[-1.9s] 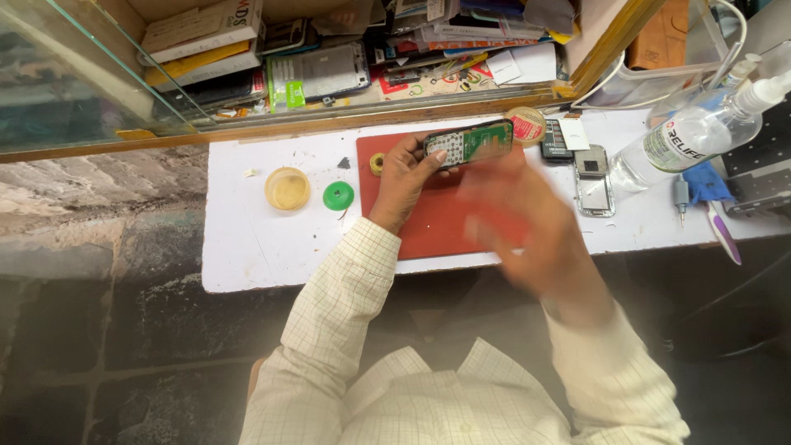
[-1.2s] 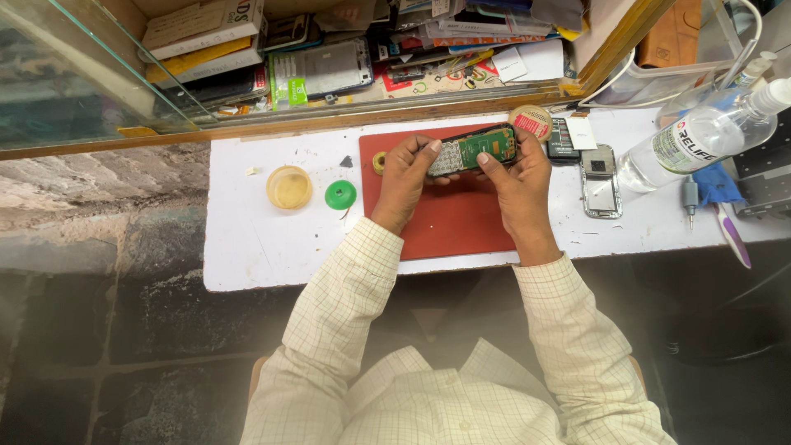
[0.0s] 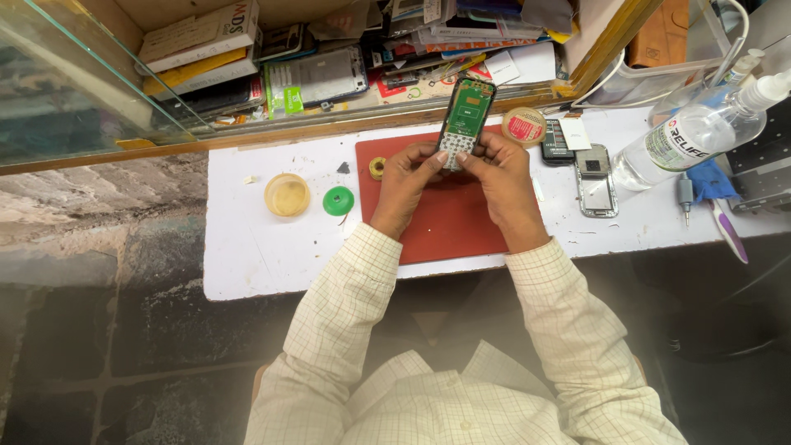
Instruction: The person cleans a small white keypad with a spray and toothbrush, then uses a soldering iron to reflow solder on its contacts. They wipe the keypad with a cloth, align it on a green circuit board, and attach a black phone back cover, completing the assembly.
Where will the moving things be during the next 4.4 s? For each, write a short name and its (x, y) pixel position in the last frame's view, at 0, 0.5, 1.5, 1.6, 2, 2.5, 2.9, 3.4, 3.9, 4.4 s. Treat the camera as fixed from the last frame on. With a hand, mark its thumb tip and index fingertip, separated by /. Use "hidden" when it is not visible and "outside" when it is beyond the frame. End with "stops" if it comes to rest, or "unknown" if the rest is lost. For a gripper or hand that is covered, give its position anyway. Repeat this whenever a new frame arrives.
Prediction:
black phone body with green circuit board: (465, 124) (448, 132) (440, 147) (435, 150) (418, 148) (416, 153) stops
black phone battery: (555, 137) (555, 137) (555, 137) (555, 137) (558, 137) (553, 137) (559, 134) (557, 127) (592, 104) (487, 173)
left hand: (442, 156)/(446, 153) (442, 157)/(447, 148) (446, 159)/(430, 149) (443, 153)/(428, 151) (401, 134)/(426, 136) (392, 139)/(429, 141) (393, 140)/(431, 142) (391, 145)/(430, 141) stops
right hand: (460, 156)/(458, 138) (461, 160)/(454, 134) (452, 176)/(454, 149) (443, 182)/(448, 159) (552, 155)/(557, 120) (557, 168)/(547, 109) (557, 169)/(546, 105) (554, 158)/(553, 93) (593, 125)/(586, 72) (478, 176)/(489, 162)

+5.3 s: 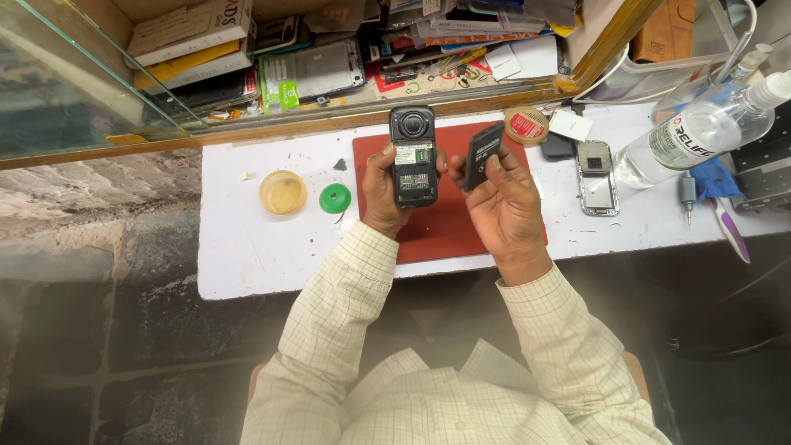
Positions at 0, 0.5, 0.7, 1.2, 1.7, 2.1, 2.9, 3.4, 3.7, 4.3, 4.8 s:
black phone body with green circuit board: (414, 156) (415, 156) (415, 157) (414, 157) (416, 158) (418, 161) (421, 163) (421, 162) (422, 161) (423, 160) (450, 137)
black phone battery: (482, 156) (489, 146) (479, 154) (469, 134) (485, 133) (427, 153) (424, 175) (420, 176) (419, 178) (424, 175) hidden
left hand: (389, 142)/(427, 142) (388, 142)/(426, 140) (389, 142)/(428, 142) (391, 143)/(427, 142) (390, 146)/(426, 142) (394, 149)/(431, 139) (392, 149)/(425, 139) (393, 150)/(424, 140) (394, 147)/(423, 142) (393, 140)/(428, 139) (443, 161)/(425, 137)
right hand: (495, 159)/(489, 147) (499, 155)/(483, 131) (490, 157)/(495, 135) (487, 136)/(478, 115) (499, 137)/(479, 110) (443, 159)/(442, 120) (440, 173)/(429, 141) (433, 173)/(421, 141) (429, 179)/(419, 145) (421, 190)/(423, 155) (452, 169)/(450, 144)

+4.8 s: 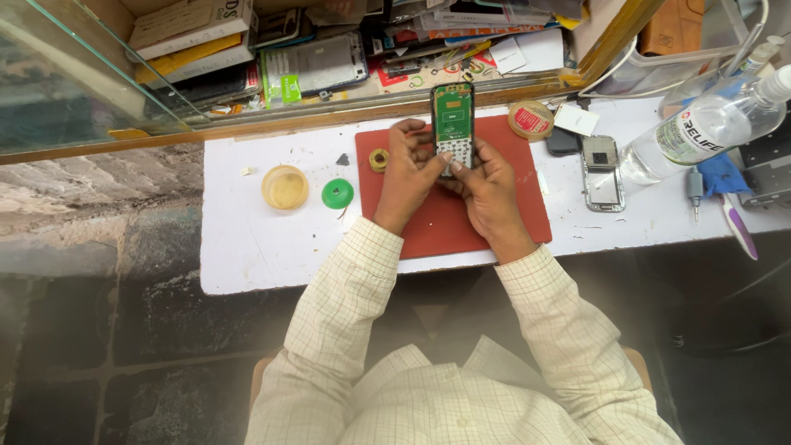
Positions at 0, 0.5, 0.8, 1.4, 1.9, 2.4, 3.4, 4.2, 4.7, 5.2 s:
left hand: (446, 154)/(429, 131) (446, 158)/(445, 137) stops
right hand: (456, 163)/(454, 137) (466, 154)/(452, 143) (467, 155)/(453, 144) (467, 154)/(454, 143) (467, 154)/(454, 144) (467, 154)/(454, 145) (469, 154)/(456, 149) (469, 155)/(457, 151) (470, 155)/(457, 150) (477, 158)/(458, 147)

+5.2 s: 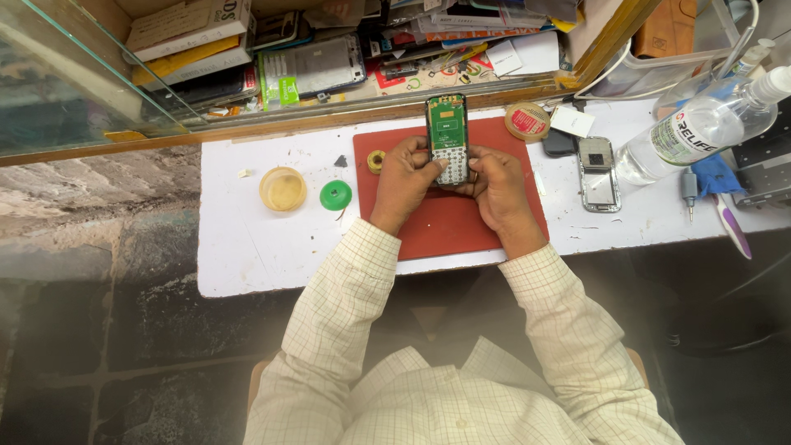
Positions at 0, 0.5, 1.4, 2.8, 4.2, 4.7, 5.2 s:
right hand: (474, 160)/(455, 150) (466, 163)/(453, 151) (464, 160)/(453, 150) (464, 160)/(454, 152) (465, 161)/(454, 152) (488, 176)/(486, 157) (596, 202)/(613, 197)

